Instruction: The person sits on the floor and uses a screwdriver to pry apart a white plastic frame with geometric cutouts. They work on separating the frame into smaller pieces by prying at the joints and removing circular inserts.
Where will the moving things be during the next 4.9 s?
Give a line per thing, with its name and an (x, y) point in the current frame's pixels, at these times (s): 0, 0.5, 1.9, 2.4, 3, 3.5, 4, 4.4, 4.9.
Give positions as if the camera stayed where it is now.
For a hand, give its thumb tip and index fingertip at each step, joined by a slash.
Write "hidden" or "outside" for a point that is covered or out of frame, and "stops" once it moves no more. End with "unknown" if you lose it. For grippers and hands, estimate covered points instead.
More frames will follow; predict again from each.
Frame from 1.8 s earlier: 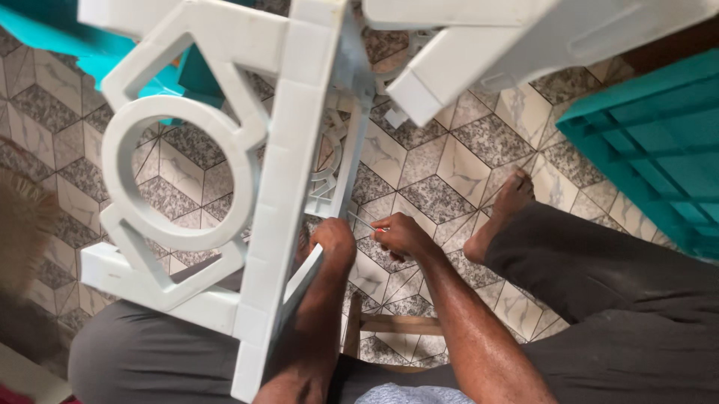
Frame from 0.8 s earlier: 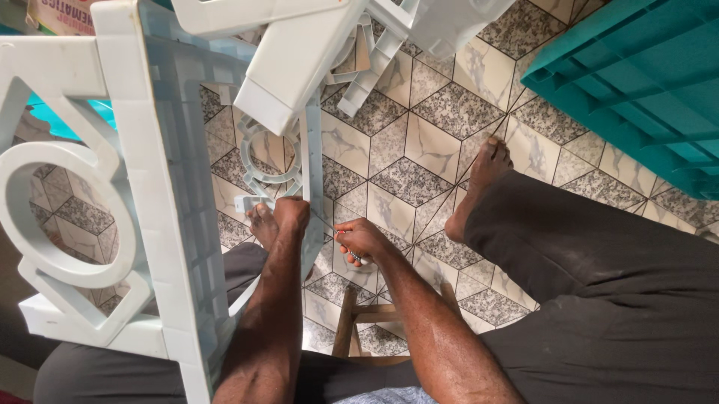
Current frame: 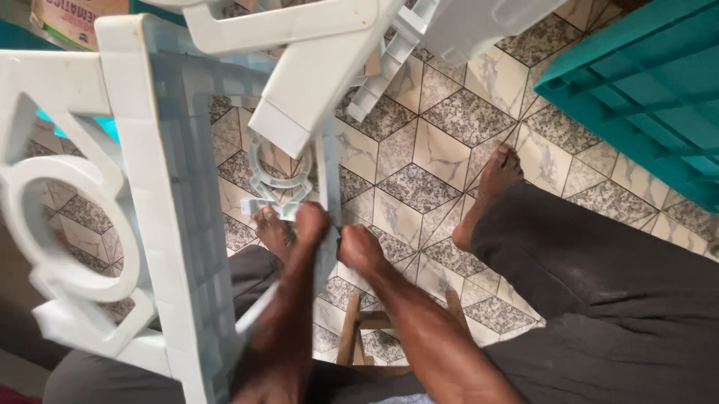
white plastic rack frame: (174, 213) (197, 211) (219, 216) (207, 222) (198, 221) (206, 225) (211, 225) stops
red and black screwdriver: (342, 238) (345, 236) (362, 141) (356, 133) (355, 129) hidden hidden hidden hidden
left hand: (321, 218)/(320, 217) (308, 209)/(304, 208) (325, 162)/(313, 150) (325, 116)/(323, 110) (323, 118)/(321, 115) (323, 120)/(323, 118) (322, 117)/(323, 116) (321, 118)/(322, 119) (318, 119)/(320, 122)
right hand: (343, 244)/(341, 237) (341, 235)/(339, 229) (360, 151)/(358, 129) (351, 142)/(345, 135) (339, 126)/(347, 138) (328, 112)/(339, 135) (327, 111)/(337, 115) (321, 119)/(332, 101) (331, 96)/(330, 113)

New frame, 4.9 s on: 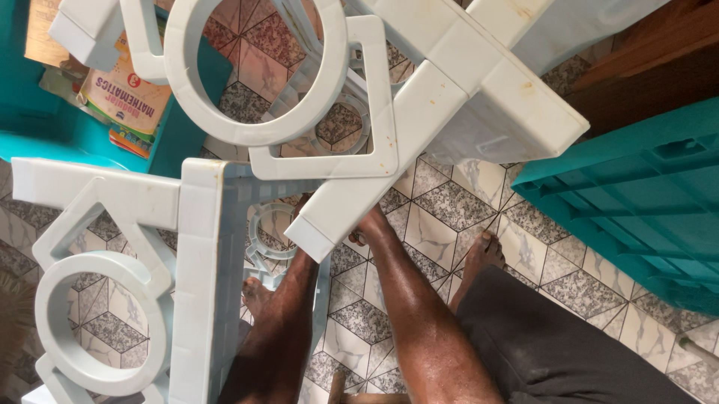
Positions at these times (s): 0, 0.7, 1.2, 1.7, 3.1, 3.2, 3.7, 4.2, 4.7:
white plastic rack frame: (208, 286) (184, 290) (204, 278) (177, 322) (160, 358) (171, 352) (170, 343) (181, 329) (177, 324)
white plastic panel with ring cutout: (274, 230) (269, 239) (274, 233) (249, 281) hidden hidden hidden hidden hidden
red and black screwdriver: hidden hidden (357, 223) (358, 243) hidden hidden hidden hidden hidden
left hand: (322, 196)/(322, 196) (317, 207)/(317, 207) (332, 214)/(329, 207) (322, 287)/(312, 267) (211, 338)/(85, 288) (212, 339)/(90, 287) (210, 339)/(80, 287) (222, 329)/(103, 275) (220, 330)/(94, 273)
right hand: (337, 186)/(334, 197) (342, 199)/(339, 203) (343, 216)/(348, 222) (349, 256)/(356, 237) (241, 293)/(270, 272) (236, 293)/(265, 271) (239, 292)/(267, 271) (237, 295)/(264, 274) (236, 296)/(262, 276)

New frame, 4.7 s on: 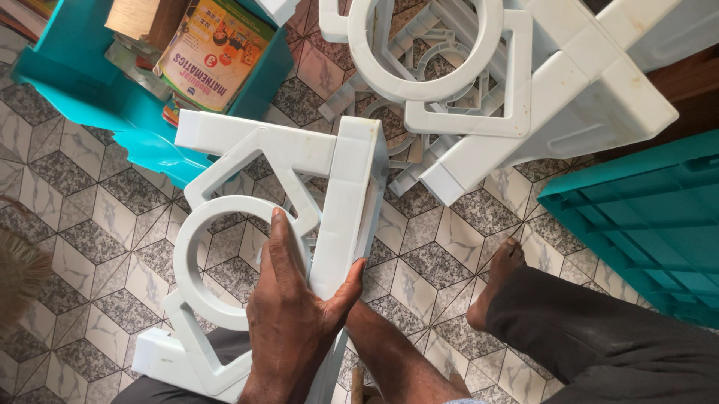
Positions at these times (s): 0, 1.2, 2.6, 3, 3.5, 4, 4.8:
white plastic rack frame: (333, 258) (310, 293) (308, 340) (310, 338) (309, 337) (312, 348) (319, 359)
white plastic panel with ring cutout: hidden (342, 262) (405, 276) (413, 251) (420, 249) (431, 257) (434, 276)
red and black screwdriver: hidden (352, 259) (453, 283) (473, 261) (486, 258) (507, 259) (494, 277)
left hand: (362, 268)/(273, 209) (338, 272)/(246, 227) (337, 282)/(242, 239) (337, 280)/(246, 234) (339, 275)/(246, 232) (347, 283)/(249, 243) (421, 375)/(364, 296)
right hand: (293, 274)/(312, 259) (340, 281)/(341, 246) (481, 306)/(455, 290) (490, 275)/(478, 265) (495, 268)/(486, 248) (511, 272)/(507, 249) (488, 297)/(481, 284)

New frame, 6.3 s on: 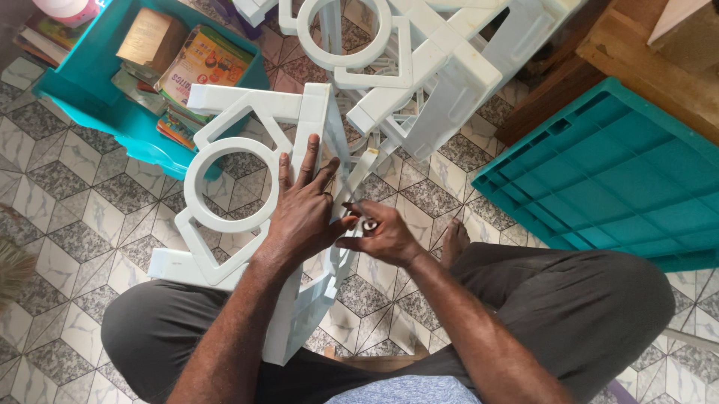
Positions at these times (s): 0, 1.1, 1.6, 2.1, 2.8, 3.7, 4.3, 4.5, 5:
white plastic rack frame: (301, 219) (307, 218) (310, 217) (313, 206) (315, 199) (322, 188) (315, 197) (310, 213) (292, 225)
white plastic panel with ring cutout: (355, 208) (395, 225) (448, 211) (440, 235) (431, 230) (468, 244) stops
red and black screwdriver: (366, 224) (458, 196) (518, 213) (499, 237) (441, 244) (438, 246) (440, 239) (420, 223) (385, 222)
left hand: (353, 226)/(321, 223) (312, 198)/(330, 184) (318, 198)/(332, 188) (322, 193)/(335, 178) (325, 193)/(339, 180) (327, 194)/(343, 180) (326, 194)/(341, 179) (321, 187)/(296, 145) (292, 194)/(257, 155)
right hand: (340, 237)/(344, 216) (442, 191)/(439, 195) (521, 193)/(509, 207) (508, 227)/(491, 233) (441, 226)/(439, 233) (426, 252)/(434, 252) (431, 247)/(435, 251) (412, 223)/(417, 233) (376, 224)/(379, 236)

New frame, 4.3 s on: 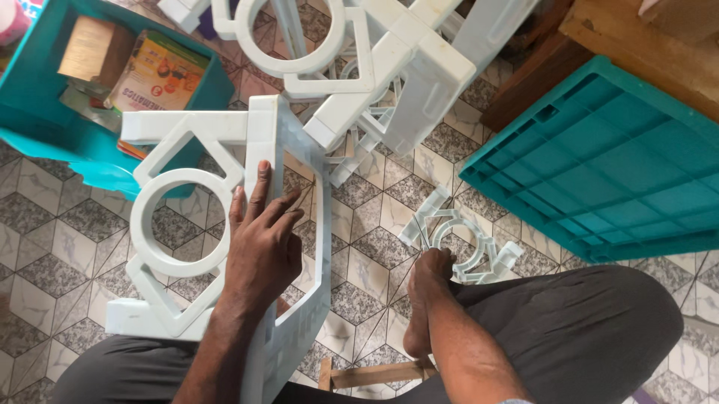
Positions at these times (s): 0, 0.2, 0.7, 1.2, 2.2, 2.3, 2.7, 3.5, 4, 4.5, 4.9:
white plastic rack frame: (270, 241) (263, 265) (244, 279) (211, 281) (195, 251) (183, 249) (149, 252) (185, 237) (223, 191) (265, 198) (277, 204)
red and black screwdriver: (427, 247) (404, 233) (364, 241) (347, 234) (349, 228) (342, 227) (270, 269) (304, 253) (341, 245) (380, 222) (399, 218)
left hand: (283, 235)/(299, 215) (274, 230)/(235, 189) (241, 243)/(190, 206) (213, 266)/(152, 228) (151, 254)/(90, 250) (154, 254)/(68, 255) (185, 241)/(54, 279) outside (84, 286)/(79, 285) (294, 305)/(284, 294) (328, 316)/(316, 302)
right hand: (418, 257)/(423, 260) (395, 234)/(402, 244) (354, 245)/(359, 255) (340, 236)/(345, 250) (330, 231)/(347, 239) (324, 232)/(338, 238) (257, 318)/(237, 256) (301, 282)/(279, 238) (323, 264)/(317, 252) (356, 217)/(357, 221) (376, 188)/(380, 210)

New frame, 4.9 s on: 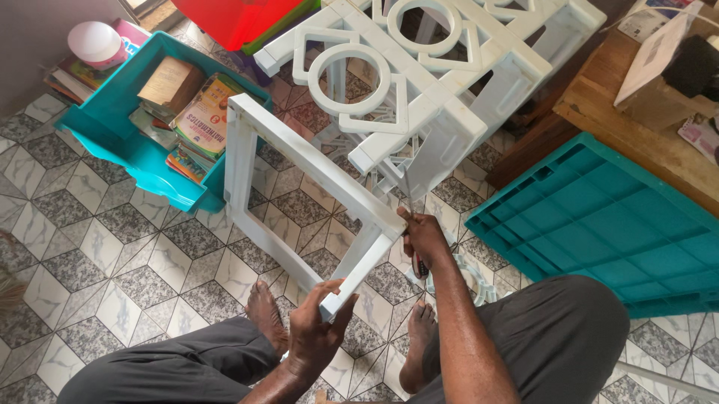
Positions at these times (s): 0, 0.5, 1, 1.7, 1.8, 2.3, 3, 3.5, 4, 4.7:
white plastic rack frame: (318, 208) (307, 222) (309, 224) (302, 226) (297, 223) (294, 209) (293, 224) (300, 223) (310, 227) (313, 231)
red and black screwdriver: (415, 238) (412, 229) (416, 231) (430, 238) (430, 238) (426, 245) (408, 269) (408, 258) (384, 258) (385, 267)
left hand: (352, 302)/(342, 290) (373, 343)/(358, 318) (375, 325)/(363, 310) (266, 197)/(265, 198) (272, 192)/(278, 192) (312, 200)/(304, 198) (346, 267)/(343, 246) (361, 312)/(361, 276) (364, 317)/(363, 280) (326, 225)/(264, 196)
right hand: (398, 209)/(398, 230) (377, 240)/(388, 231) (385, 244)/(392, 225) (404, 256)/(405, 231) (406, 256)/(405, 231) (403, 266)/(407, 242) (395, 283)/(389, 269) (385, 256)/(383, 256) (359, 256)/(359, 263) (371, 243)/(364, 262)

